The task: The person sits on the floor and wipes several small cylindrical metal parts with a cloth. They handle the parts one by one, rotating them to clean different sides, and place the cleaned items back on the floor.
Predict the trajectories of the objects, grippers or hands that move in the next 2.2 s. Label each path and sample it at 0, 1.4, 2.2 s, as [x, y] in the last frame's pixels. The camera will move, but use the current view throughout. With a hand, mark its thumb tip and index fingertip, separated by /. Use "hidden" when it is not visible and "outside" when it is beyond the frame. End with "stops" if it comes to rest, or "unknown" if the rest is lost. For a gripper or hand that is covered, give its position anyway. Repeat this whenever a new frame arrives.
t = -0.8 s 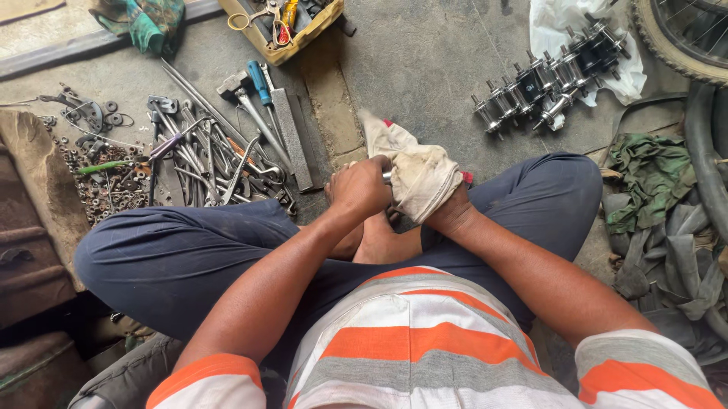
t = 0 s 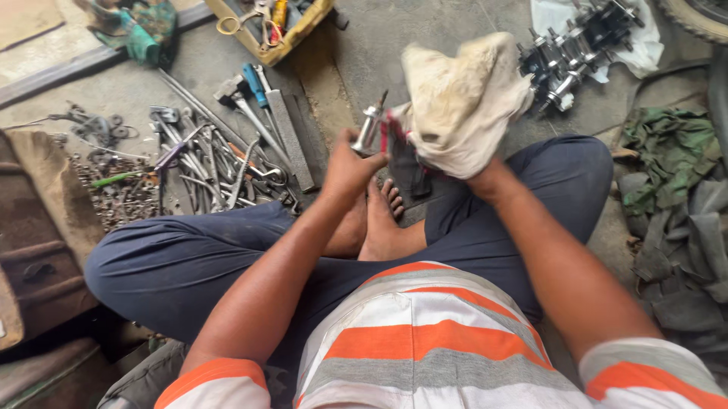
shiny metal bicycle hub: [369, 128] [406, 146] [347, 101]
off-white cloth rag: [461, 105] [442, 149] [407, 175]
left hand: [386, 158]/[359, 139] [419, 180]/[426, 160] [362, 138]/[362, 109]
right hand: [445, 134]/[440, 126] [420, 153]/[415, 138] [387, 186]/[388, 149]

